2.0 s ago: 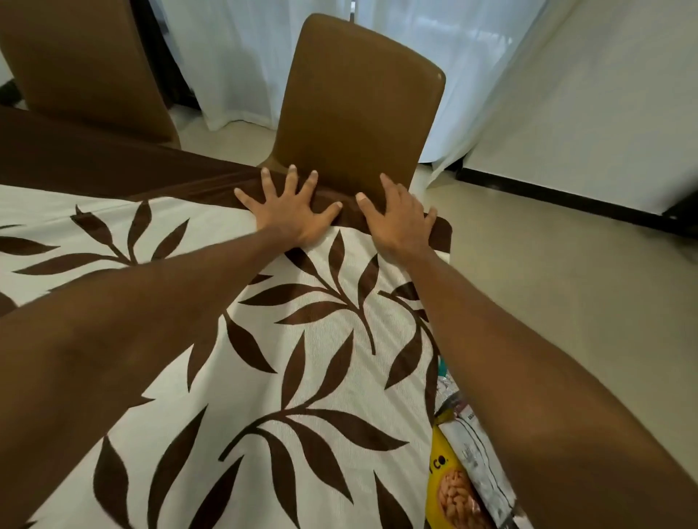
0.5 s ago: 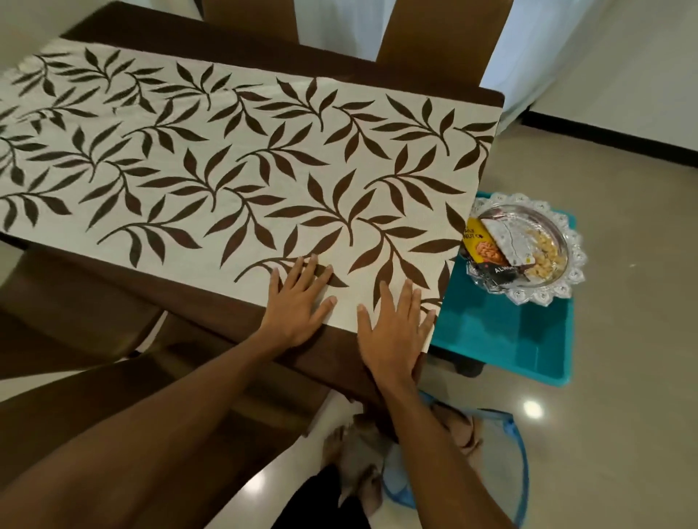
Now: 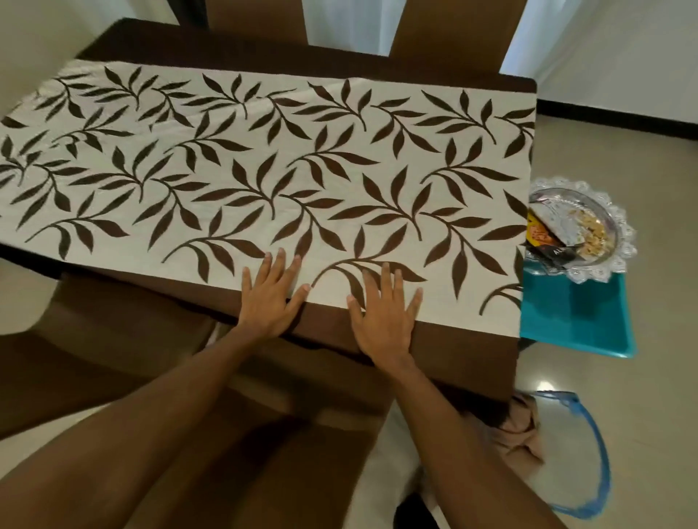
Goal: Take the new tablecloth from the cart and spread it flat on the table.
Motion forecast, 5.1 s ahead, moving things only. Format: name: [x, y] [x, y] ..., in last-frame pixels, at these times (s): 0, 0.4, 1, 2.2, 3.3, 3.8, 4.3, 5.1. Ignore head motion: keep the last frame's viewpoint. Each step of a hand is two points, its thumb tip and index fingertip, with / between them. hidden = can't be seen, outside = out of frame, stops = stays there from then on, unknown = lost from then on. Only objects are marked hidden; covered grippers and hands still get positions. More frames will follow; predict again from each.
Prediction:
white and brown leaf-patterned tablecloth: [267, 191] [212, 179] [235, 169] [59, 136] [134, 134] [141, 117] [141, 98] [91, 74]
left hand: [305, 282]/[296, 255] [145, 227]/[143, 207] [143, 187]/[139, 163] outside/[13, 145] [84, 70]/[94, 64] [131, 46]/[145, 38] [143, 25]/[153, 15] [108, 25]/[132, 32]
right hand: [352, 295]/[368, 271] [183, 233]/[207, 217] [158, 184]/[179, 171] [17, 154]/[53, 146] [81, 84]/[109, 84] [126, 46]/[151, 48] [138, 26]/[163, 26] [62, 51]/[87, 57]

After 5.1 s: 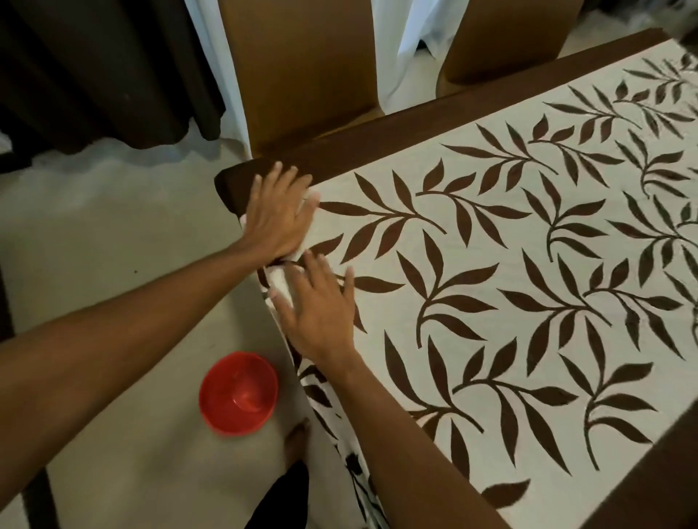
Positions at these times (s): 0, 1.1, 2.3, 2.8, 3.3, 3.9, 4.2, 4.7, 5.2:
white and brown leaf-patterned tablecloth: [534, 273] [641, 390] [672, 384] [525, 308] [495, 293] [508, 294] [539, 299] [592, 359] [603, 373]
left hand: [314, 194]/[306, 181] [406, 474]/[390, 423] [466, 501]/[447, 439] [340, 272]/[326, 235] [299, 261]/[294, 224] [284, 210]/[267, 179] [370, 299]/[364, 260] [420, 433]/[414, 379] [432, 440]/[421, 385]
right hand: [278, 288]/[292, 266] outside/[416, 473] [495, 514]/[501, 464] [331, 304]/[350, 269] [303, 290]/[325, 265] [292, 296]/[308, 267] [453, 390]/[478, 363] [439, 523]/[471, 468] [469, 512]/[480, 465]

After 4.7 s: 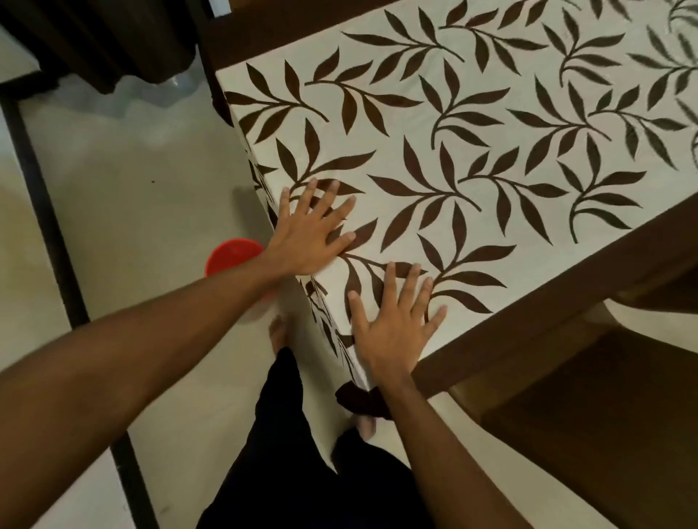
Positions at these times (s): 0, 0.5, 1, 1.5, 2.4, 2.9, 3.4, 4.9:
white and brown leaf-patterned tablecloth: [491, 153] [493, 164] [484, 163] [490, 171] [530, 123] [525, 122] [512, 127] [626, 96]
left hand: [351, 234]/[351, 197] [359, 237]/[357, 202] [297, 103]/[288, 76] [275, 54]/[255, 31] [558, 279]/[546, 249] [590, 293]/[561, 252] [596, 294]/[567, 252] outside
right hand: [358, 291]/[394, 265] [383, 286]/[403, 265] [310, 137]/[329, 119] [288, 114]/[309, 96] [527, 327]/[545, 296] [613, 300]/[602, 274] outside/[694, 216] outside

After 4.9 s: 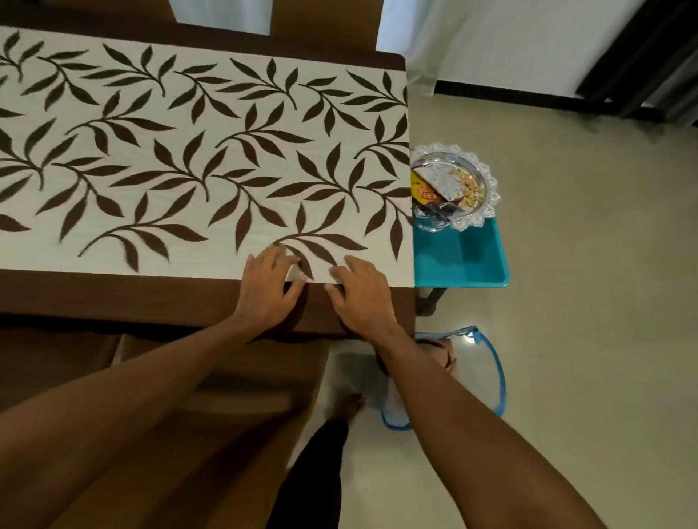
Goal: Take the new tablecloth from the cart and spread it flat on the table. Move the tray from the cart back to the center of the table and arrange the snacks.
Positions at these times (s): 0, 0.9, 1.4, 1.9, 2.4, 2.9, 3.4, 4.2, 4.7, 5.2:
white and brown leaf-patterned tablecloth: [164, 175] [124, 147] stops
ornate round silver tray: [449, 188] [449, 188] [446, 184] [461, 176] [522, 173] [489, 171] [183, 231] outside [18, 110] [37, 74]
left hand: [301, 275]/[295, 262] [431, 225]/[415, 220] [419, 190]/[404, 187] [431, 174]/[419, 167] [471, 167]/[454, 156] [414, 161]/[389, 150] [79, 241]/[42, 225] outside outside outside
right hand: [329, 285]/[334, 268] [506, 210]/[503, 206] [483, 183]/[491, 178] [495, 192]/[506, 187] [566, 190]/[589, 193] [552, 186]/[584, 190] [275, 218]/[298, 225] [37, 185]/[56, 193] [95, 113]/[105, 117] [104, 79]/[110, 84]

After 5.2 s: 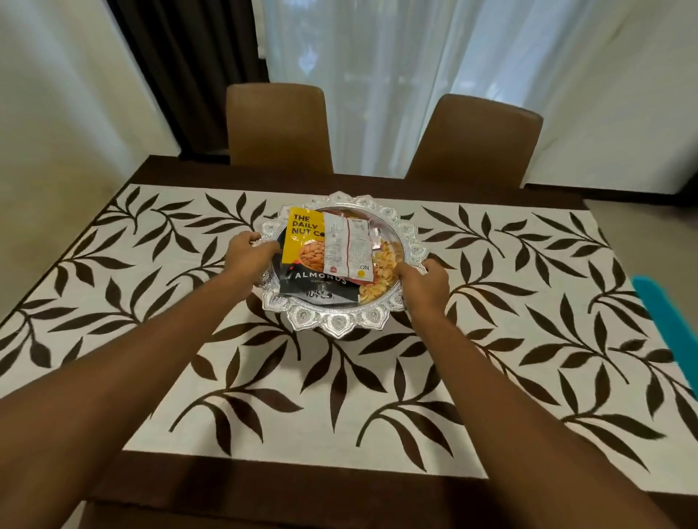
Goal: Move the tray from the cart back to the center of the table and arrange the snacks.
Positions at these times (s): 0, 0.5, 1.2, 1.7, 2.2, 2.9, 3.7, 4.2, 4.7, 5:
yellow and black almond packet: [313, 256] [318, 252] [303, 229] stops
white and red snack packet: [348, 248] [351, 246] [340, 236] stops
handful of loose pale nuts: [381, 272] [370, 290] [368, 292] [372, 284] [374, 284] [367, 287] [358, 292] [353, 297] [351, 296] [350, 290]
left hand: [281, 245]/[270, 246] [353, 233]/[306, 200] [318, 254]/[320, 210] [359, 278]/[360, 263] [355, 281]/[362, 260] [342, 281]/[359, 263] [355, 299]/[351, 306] [352, 292]/[336, 306] [350, 268]/[325, 296] [334, 244]/[328, 276]
right hand: [399, 266]/[404, 270] [378, 253]/[384, 235] [375, 274]/[381, 251] [384, 257]/[387, 258] [384, 254]/[384, 254] [384, 273]/[374, 269] [362, 286]/[367, 289] [351, 289]/[374, 300] [352, 277]/[374, 294] [354, 248]/[371, 272]

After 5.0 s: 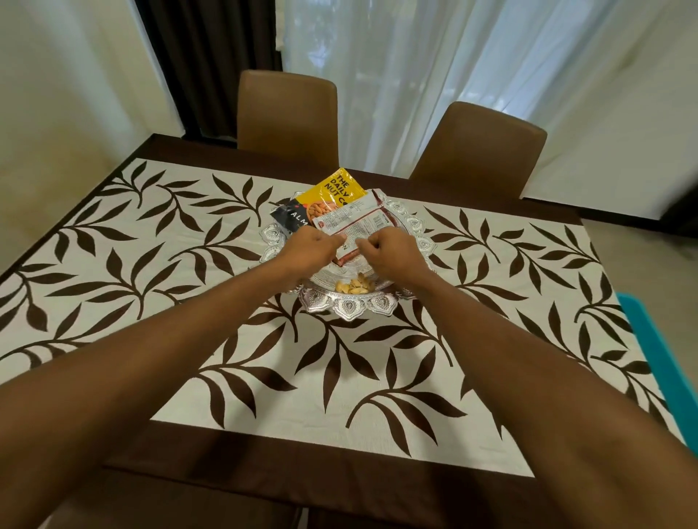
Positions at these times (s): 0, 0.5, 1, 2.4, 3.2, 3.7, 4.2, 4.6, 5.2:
handful of loose pale nuts: [353, 278] [328, 271] [323, 259] hidden hidden hidden [387, 251] [387, 259] [370, 267]
left hand: [342, 232]/[333, 263] [326, 225]/[346, 235] [322, 229]/[325, 240] [332, 235]/[316, 261] [334, 236]/[318, 262] [334, 236]/[317, 263] [353, 248]/[326, 271] [348, 222]/[343, 254] [358, 253]/[348, 282]
right hand: [360, 238]/[375, 263] [305, 219]/[319, 246] [350, 212]/[357, 229] [350, 283]/[345, 287] [334, 284]/[342, 293] [335, 272]/[356, 285] [381, 213]/[391, 228] [387, 236]/[394, 245] [365, 251]/[369, 251]

